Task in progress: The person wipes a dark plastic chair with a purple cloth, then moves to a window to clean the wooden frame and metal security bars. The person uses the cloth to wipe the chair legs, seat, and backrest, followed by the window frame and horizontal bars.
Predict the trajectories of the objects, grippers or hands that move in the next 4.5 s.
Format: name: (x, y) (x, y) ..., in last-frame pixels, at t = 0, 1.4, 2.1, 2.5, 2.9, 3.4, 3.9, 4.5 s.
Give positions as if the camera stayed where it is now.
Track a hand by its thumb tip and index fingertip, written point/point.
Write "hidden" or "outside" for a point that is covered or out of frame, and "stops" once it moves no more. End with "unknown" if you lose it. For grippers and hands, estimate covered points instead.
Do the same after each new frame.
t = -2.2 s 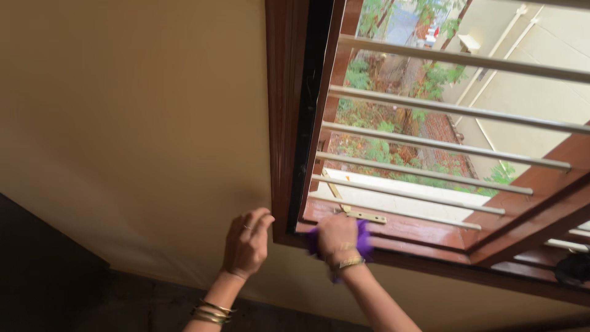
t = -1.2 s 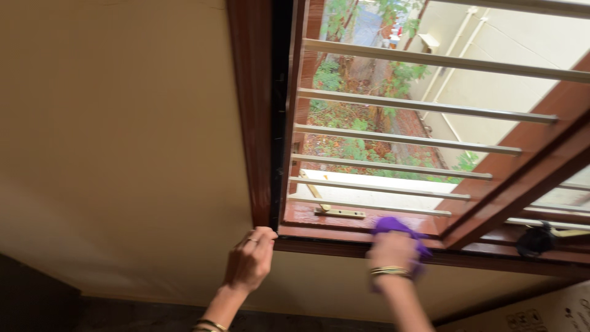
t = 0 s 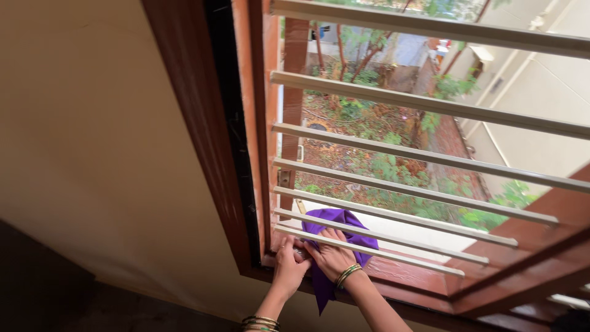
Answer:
purple cloth: (339, 242) (352, 271) (352, 278) (333, 269) (331, 264) (329, 256) (303, 264) (310, 263)
brass window stay arm: (301, 207) (309, 225) (304, 226) (305, 227) (307, 229) (299, 222) (291, 224) (291, 227)
wood-framed frosted glass window shutter: (293, 100) (293, 100) (305, 115) (319, 112) (326, 122) (320, 118) (306, 120) (300, 121)
left hand: (310, 260)/(301, 238) (327, 247)/(313, 247) (311, 249)/(302, 251) (311, 252)/(303, 250) (311, 254)/(303, 253) (300, 242)/(295, 242) (293, 244)/(287, 244) (293, 247)/(285, 246)
right hand: (309, 248)/(309, 237) (351, 266)/(354, 253) (355, 273)/(354, 267) (327, 259)/(330, 256) (317, 244)/(317, 235) (312, 250)/(311, 236) (289, 252)/(290, 237) (299, 248)/(311, 238)

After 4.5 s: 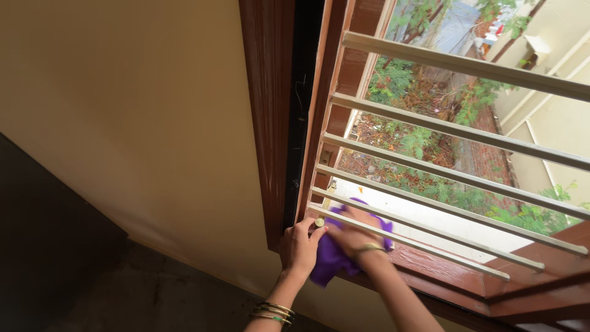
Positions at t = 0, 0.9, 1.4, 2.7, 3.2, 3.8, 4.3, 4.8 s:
purple cloth: (341, 243) (431, 275) (438, 272) (447, 269) (446, 274) stops
brass window stay arm: (325, 204) (331, 211) (325, 210) (343, 213) (349, 225) (351, 224) (359, 221) (361, 220)
wood-framed frosted glass window shutter: (362, 78) (373, 87) (364, 84) (404, 82) (416, 92) (413, 91) (410, 91) (399, 91)
left hand: (326, 226)/(317, 222) (335, 233)/(327, 233) (329, 230)/(320, 234) (343, 228)/(345, 237) (360, 241)/(351, 251) (358, 239)/(355, 248) (367, 239)/(355, 244) (376, 238)/(360, 232)
right hand: (331, 227)/(344, 217) (406, 268)/(418, 283) (419, 267)/(429, 272) (437, 294)/(436, 280) (438, 295)/(437, 282) (438, 294)/(437, 282) (439, 298)/(438, 285) (439, 301)/(439, 288)

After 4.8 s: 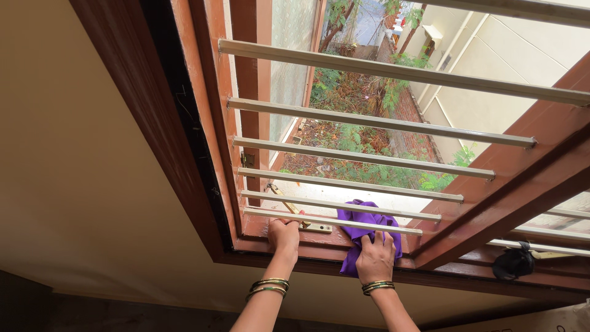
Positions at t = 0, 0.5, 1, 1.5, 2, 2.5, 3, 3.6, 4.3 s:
purple cloth: (367, 229) (365, 233) (357, 231) stops
wood-framed frosted glass window shutter: (288, 85) (291, 91) (293, 98) (306, 100) (319, 101) (330, 102) (329, 104) (324, 103) (320, 104)
left hand: (305, 215)/(291, 214) (301, 224)/(292, 226) (306, 214)/(299, 228) (307, 217)/(302, 229) (308, 224)/(305, 231) (310, 224)/(306, 230) (310, 221)/(307, 232) (310, 227)/(309, 233) (306, 227)/(301, 235)
right hand: (366, 248)/(364, 238) (362, 251)/(361, 237) (355, 249)/(354, 236) stops

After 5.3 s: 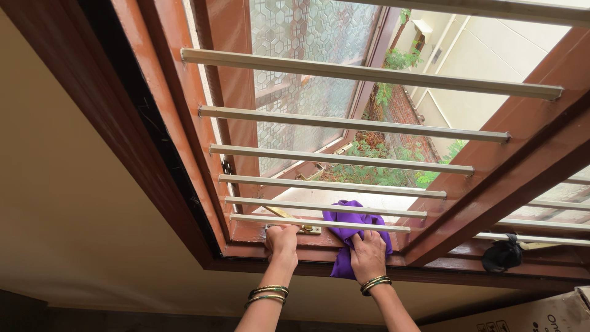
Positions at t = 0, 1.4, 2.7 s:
purple cloth: (355, 229) (275, 228) (282, 210)
brass window stay arm: (279, 213) (252, 203) hidden
wood-framed frosted glass window shutter: (304, 94) (286, 82) (311, 80)
left hand: (299, 227)/(295, 233) (258, 236)/(265, 233) (273, 230)/(277, 226)
right hand: (352, 248)/(349, 230) (265, 240)/(269, 244) (274, 209)/(281, 208)

